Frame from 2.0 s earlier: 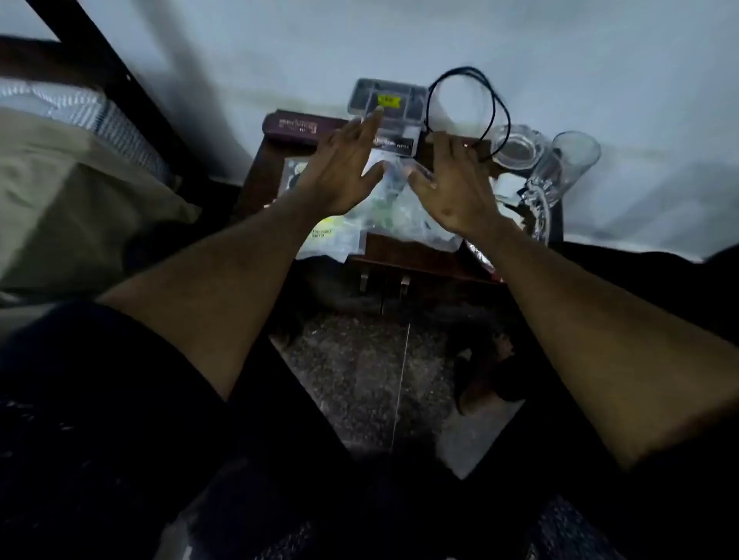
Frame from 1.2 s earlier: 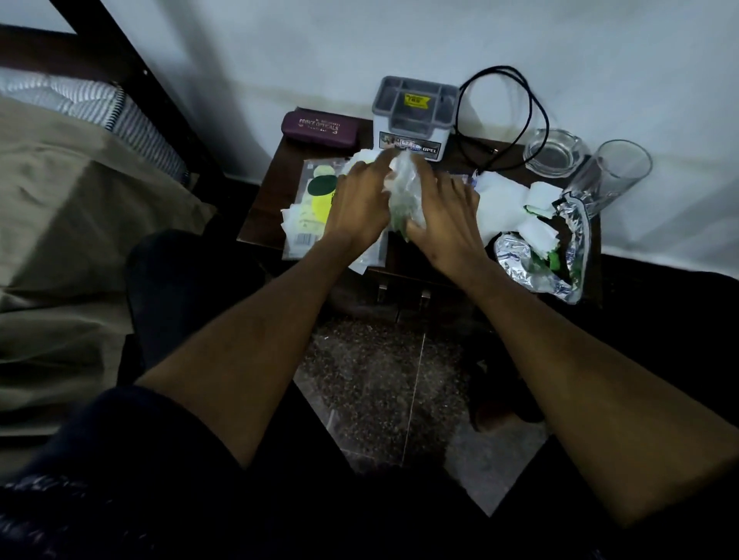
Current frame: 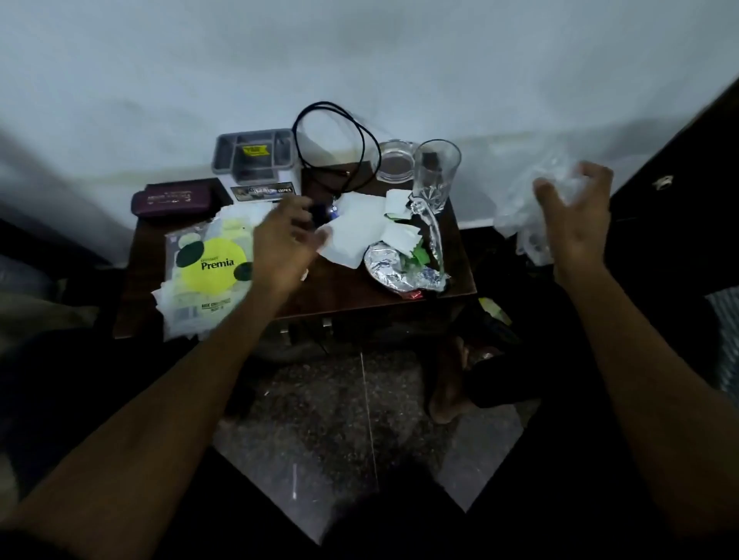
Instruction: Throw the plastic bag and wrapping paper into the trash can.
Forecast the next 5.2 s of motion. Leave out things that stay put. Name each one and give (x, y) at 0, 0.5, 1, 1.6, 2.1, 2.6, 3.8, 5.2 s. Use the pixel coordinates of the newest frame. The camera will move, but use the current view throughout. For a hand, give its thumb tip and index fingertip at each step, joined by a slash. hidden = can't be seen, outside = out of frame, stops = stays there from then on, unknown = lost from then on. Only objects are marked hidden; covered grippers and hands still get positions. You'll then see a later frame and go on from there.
clear plastic bag: (540, 202) (533, 247) (528, 268) (521, 293) (521, 293) (521, 293) (521, 293) hidden
red and silver foil wrapper: (406, 266) (427, 270) (407, 244) (400, 250) (392, 248) (410, 252) (544, 245) (470, 288)
folded white and green paper: (403, 240) (403, 240) (403, 240) (420, 236) (409, 232) (423, 219) hidden hidden
left hand: (331, 234)/(312, 213) (428, 302)/(423, 243) (405, 289)/(407, 264) (404, 268)/(401, 244) (404, 266)/(396, 246) (414, 262)/(412, 247) (446, 262)/(456, 253) (179, 300)/(143, 293)
right hand: (542, 183)/(574, 173) (533, 234)/(566, 233) (480, 233)/(490, 216) (431, 275)/(424, 217) (426, 262)/(411, 236) (429, 231)/(428, 220) (578, 249)/(580, 230) (345, 264)/(347, 242)

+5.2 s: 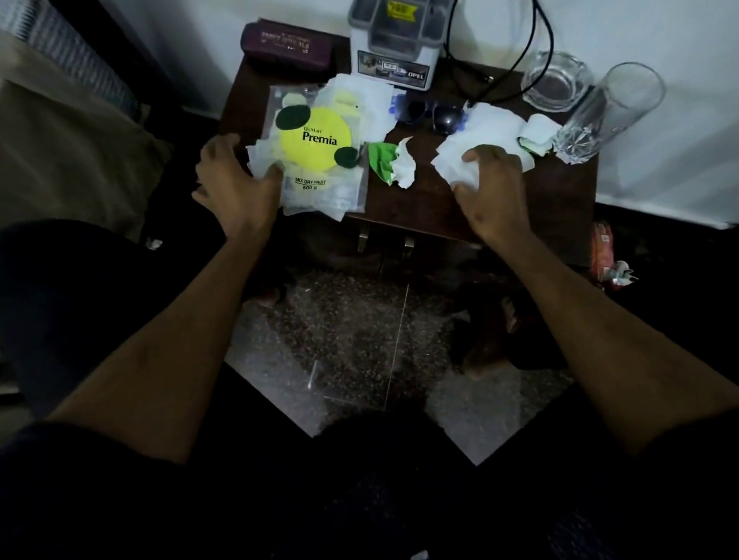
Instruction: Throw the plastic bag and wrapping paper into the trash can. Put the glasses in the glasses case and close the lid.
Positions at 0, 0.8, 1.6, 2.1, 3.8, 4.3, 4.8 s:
yellow-labelled Premia plastic packet: (315, 148) (296, 152) (226, 60) (536, 101) (605, 232) (604, 262) (604, 289)
crumpled green and white paper: (391, 162) (390, 164) (389, 141) hidden hidden (660, 309) hidden
left hand: (279, 164)/(241, 144) (267, 184)/(250, 162) (218, 138)/(209, 113) (525, 186)/(522, 169) outside unknown
right hand: (459, 187)/(468, 162) (406, 173)/(403, 146) (409, 153)/(381, 138) (537, 128)/(534, 113) (574, 275)/(589, 237) unknown

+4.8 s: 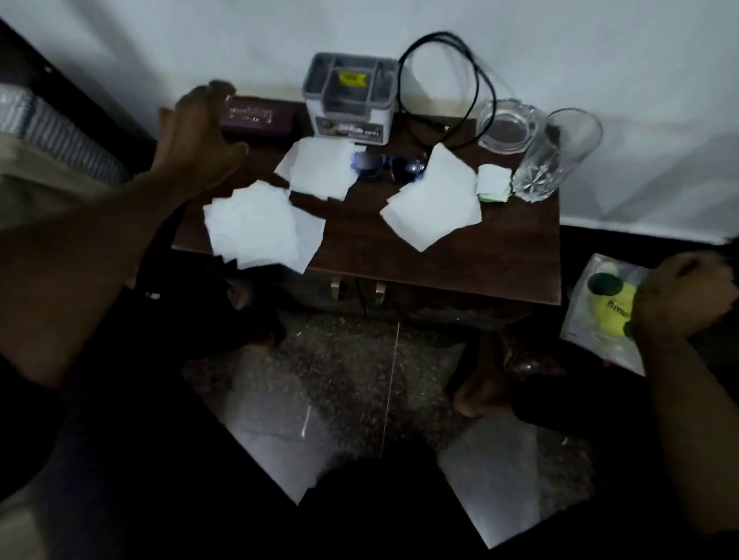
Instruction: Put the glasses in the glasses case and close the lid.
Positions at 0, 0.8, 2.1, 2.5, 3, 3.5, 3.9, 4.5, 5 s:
maroon glasses case: (252, 119) (258, 116) (330, 209) (303, 183) (303, 173) (314, 164) (310, 153) (315, 149) (319, 155)
blue-framed glasses: (388, 166) (388, 166) hidden (389, 165) (392, 161) (324, 149) (324, 175) (324, 175) hidden
left hand: (246, 150)/(233, 98) (236, 136)/(244, 106) (301, 234)/(314, 184) (273, 164)/(282, 165) (258, 142)/(271, 168) (266, 135)/(290, 146) (266, 132)/(290, 141) (268, 132)/(290, 138) (269, 150)/(297, 142)

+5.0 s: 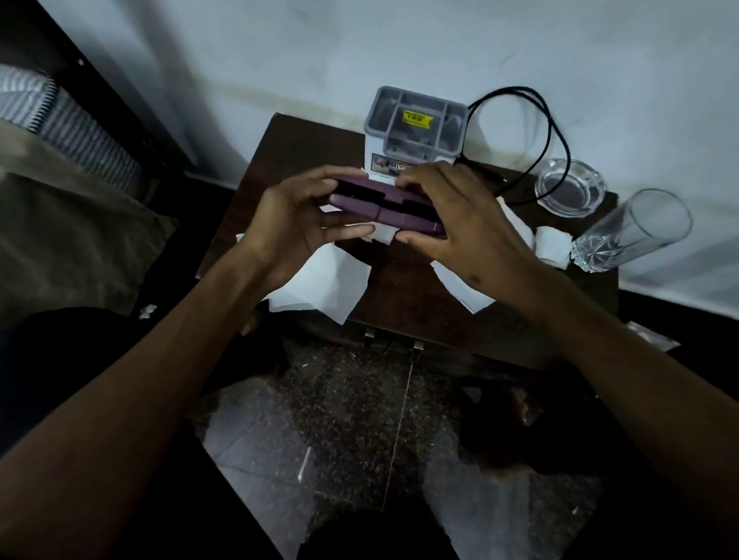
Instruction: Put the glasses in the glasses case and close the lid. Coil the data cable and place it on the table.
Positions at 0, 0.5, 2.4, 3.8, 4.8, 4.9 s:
maroon glasses case: (387, 204) (387, 206) (310, 178) stops
stack of white tissues: (483, 263) (483, 263) (497, 262) (455, 300) (460, 277) (460, 277)
left hand: (332, 192)/(360, 185) (370, 219)/(369, 191) (470, 239)/(452, 224) (451, 289)/(432, 276) (422, 231)/(423, 208) (426, 225)/(431, 203)
right hand: (403, 238)/(403, 186) (406, 232)/(408, 194) (525, 283)/(522, 268) (480, 285)/(464, 288) (530, 131)/(553, 103) (539, 125)/(541, 116)

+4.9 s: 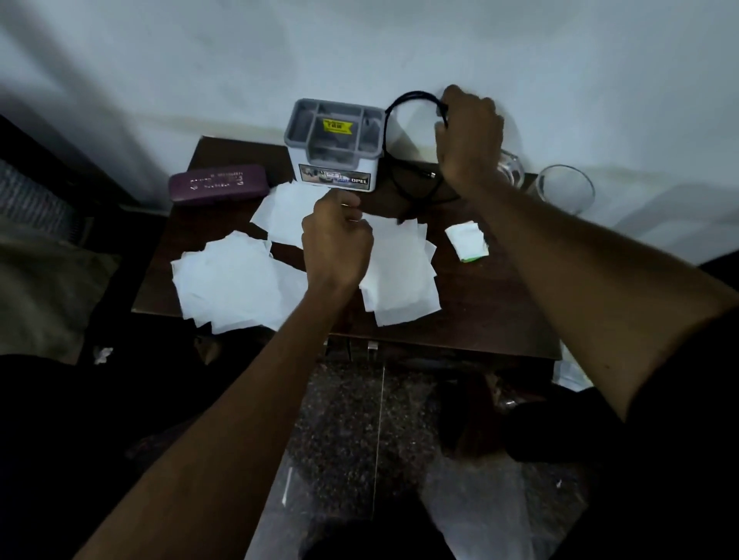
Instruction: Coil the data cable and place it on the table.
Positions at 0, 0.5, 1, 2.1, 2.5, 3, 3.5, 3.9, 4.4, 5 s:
black data cable: (425, 144) (493, 64) outside (461, 123) (477, 11) (445, 72) (471, 71) outside (385, 49) hidden
left hand: (355, 226)/(357, 204) (449, 54)/outside outside outside outside (316, 119)/(341, 103) outside outside (254, 22)/outside outside
right hand: (449, 118)/(449, 110) outside/(506, 10) outside outside outside outside outside (580, 31)/(476, 94) (694, 61)/(595, 82) (473, 14)/outside

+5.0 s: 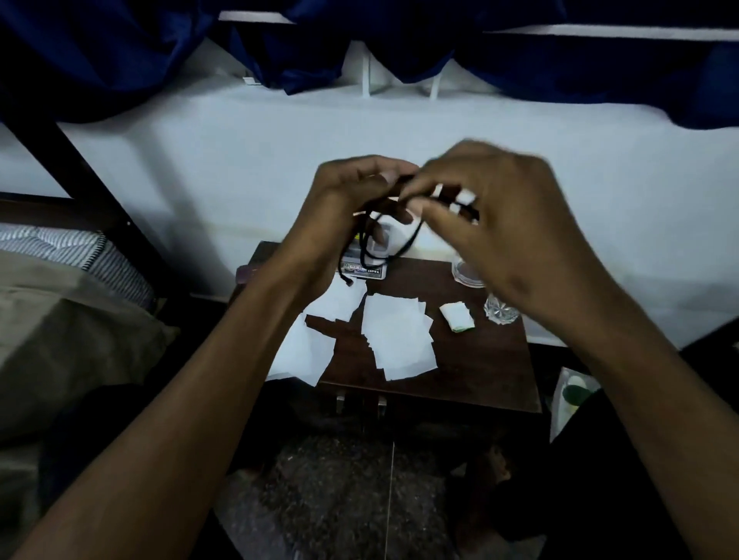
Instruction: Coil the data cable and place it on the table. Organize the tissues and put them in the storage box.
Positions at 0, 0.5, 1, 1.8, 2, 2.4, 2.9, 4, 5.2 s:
black data cable: (390, 225) (401, 215) (396, 199) (397, 244) (387, 192) (385, 204) (402, 270) (406, 267) (411, 274)
left hand: (385, 181)/(408, 185) (385, 177)/(402, 169) (403, 170)/(413, 156) (417, 177)/(410, 229) (379, 141)/(403, 166) (348, 164)/(381, 174) (387, 257)/(394, 264) (411, 283)/(404, 285) (382, 337)/(369, 335)
right hand: (414, 204)/(400, 197) (464, 197)/(447, 207) (411, 242)/(408, 236) (422, 203)/(424, 198) (439, 217)/(435, 220) (421, 216)/(390, 242) (421, 270)/(418, 276) (425, 265)/(420, 262) (405, 335)/(429, 332)

